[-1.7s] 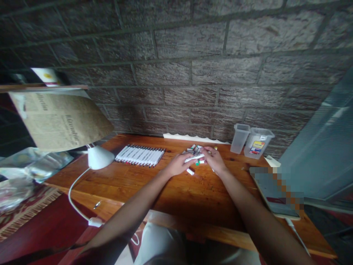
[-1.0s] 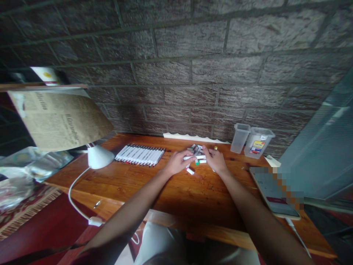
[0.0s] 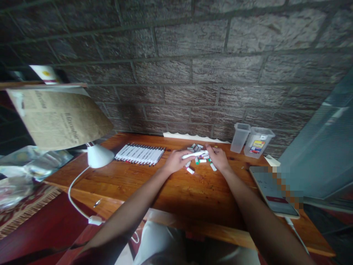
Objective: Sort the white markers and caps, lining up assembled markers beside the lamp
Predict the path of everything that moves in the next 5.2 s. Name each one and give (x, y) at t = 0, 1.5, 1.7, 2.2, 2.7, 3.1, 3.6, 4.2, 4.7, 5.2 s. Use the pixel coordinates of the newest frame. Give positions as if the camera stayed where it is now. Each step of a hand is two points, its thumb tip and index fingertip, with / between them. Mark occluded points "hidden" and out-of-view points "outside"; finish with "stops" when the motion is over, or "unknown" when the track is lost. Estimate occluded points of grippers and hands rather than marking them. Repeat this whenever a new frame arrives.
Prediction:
white marker with yellow end: (195, 154) (200, 163) (200, 163) (199, 164) stops
left hand: (194, 159)/(195, 156) (199, 167)/(194, 170) stops
right hand: (206, 145)/(209, 158) (208, 141)/(200, 155) (208, 141)/(199, 156) (203, 145)/(197, 158) (202, 147)/(196, 158) (201, 148)/(195, 159) (198, 150)/(195, 160) (196, 153)/(193, 163) stops

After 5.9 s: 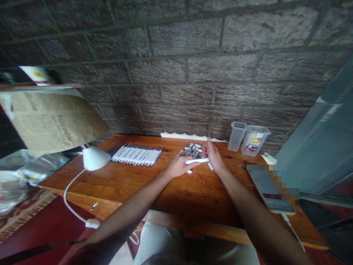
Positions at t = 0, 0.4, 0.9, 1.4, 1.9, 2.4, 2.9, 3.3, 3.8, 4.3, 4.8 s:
white marker with yellow end: (197, 160) (190, 153) (192, 152) (191, 154) (189, 154) (195, 154) (201, 162) (198, 159) (200, 163) (197, 166) (192, 156)
left hand: (198, 166)/(190, 168) (191, 157)/(188, 155) (190, 157)/(189, 159) (189, 156)/(189, 158) (187, 154)/(187, 157) (192, 159)/(191, 157) (199, 165)/(198, 163) (195, 164)/(194, 162) (198, 167)/(197, 165) (199, 169)/(197, 167) (192, 159)/(191, 157)
right hand: (209, 140)/(204, 154) (202, 144)/(203, 156) (206, 142)/(207, 154) (202, 145)/(201, 150) (200, 147)/(197, 148) (228, 132)/(219, 142) (217, 135)/(201, 148) (217, 135)/(203, 149) (215, 136)/(204, 150) (207, 142)/(202, 157) (201, 146)/(203, 160)

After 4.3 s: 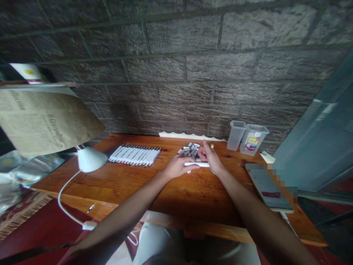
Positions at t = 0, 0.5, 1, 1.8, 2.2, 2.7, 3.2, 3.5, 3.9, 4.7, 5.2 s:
white marker with yellow end: (197, 164) (192, 154) (194, 149) (193, 148) (192, 148) (184, 147) (182, 150) (182, 151) (184, 148) stops
left hand: (198, 167)/(197, 165) (191, 158)/(190, 156) (189, 155)/(189, 153) (188, 153)/(189, 149) (188, 149)/(186, 146) (179, 141)/(179, 144) (181, 143)/(182, 144) (182, 143)/(184, 145) (185, 147)/(189, 144) (181, 143)/(187, 144) (178, 141)/(184, 144)
right hand: (206, 140)/(201, 155) (201, 144)/(203, 158) (209, 139)/(210, 149) (207, 141)/(206, 150) (206, 142)/(206, 151) (193, 154)/(194, 159) (185, 165)/(191, 170) (185, 166)/(191, 171) (186, 161)/(186, 166) (184, 167)/(186, 168) (187, 162)/(186, 162)

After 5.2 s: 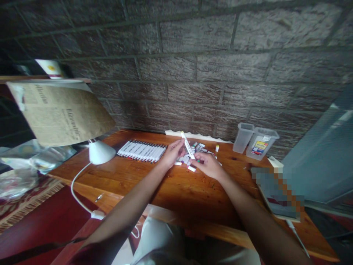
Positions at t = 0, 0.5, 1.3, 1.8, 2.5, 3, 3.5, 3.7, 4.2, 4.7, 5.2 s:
white marker with yellow end: (188, 146) (203, 146) (199, 149) (199, 151) (200, 152) (201, 147) (192, 151) (216, 132) (245, 126) hidden hidden
narrow clear plastic container: (243, 138) (243, 138) (243, 138) (243, 138) (243, 138) (243, 138) (243, 138) (243, 138) (243, 138) (238, 137) (232, 147)
left hand: (185, 140)/(190, 143) (197, 158)/(199, 153) (193, 159)/(200, 157) (194, 163)/(201, 163) (195, 164)/(201, 163) (190, 147)/(196, 146) (185, 140)/(190, 141) (183, 139)/(188, 141) (184, 140)/(190, 144) stops
right hand: (191, 161)/(191, 161) (211, 141)/(209, 140) (203, 147)/(200, 144) (202, 149)/(199, 147) (204, 147)/(201, 144) (207, 144)/(208, 138) (192, 158)/(191, 160) (213, 137)/(213, 136) (241, 126)/(243, 128) (238, 128)/(241, 130) (244, 135)/(240, 135)

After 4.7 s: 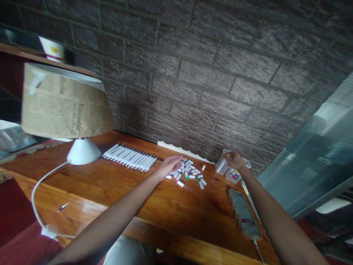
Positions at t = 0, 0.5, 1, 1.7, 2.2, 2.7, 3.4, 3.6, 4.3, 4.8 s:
narrow clear plastic container: (223, 163) (218, 170) (218, 183) (220, 164) stops
uncapped white marker: hidden hidden hidden hidden hidden hidden (152, 165) (152, 165) (158, 164) (162, 163)
left hand: (182, 158)/(185, 161) (183, 159)/(185, 162) (184, 160)/(185, 164) (185, 162)/(185, 165) (186, 167)/(185, 169) (182, 168)/(182, 168) (174, 166)/(170, 161) (174, 166)/(170, 162) (160, 162)/(160, 161) (161, 163)/(160, 163)
right hand: (224, 155)/(226, 157) (228, 161)/(225, 161) (226, 168)/(224, 169) (227, 163)/(224, 158) (206, 164)/(206, 157) (197, 171)/(192, 168) (191, 175)/(187, 174) stops

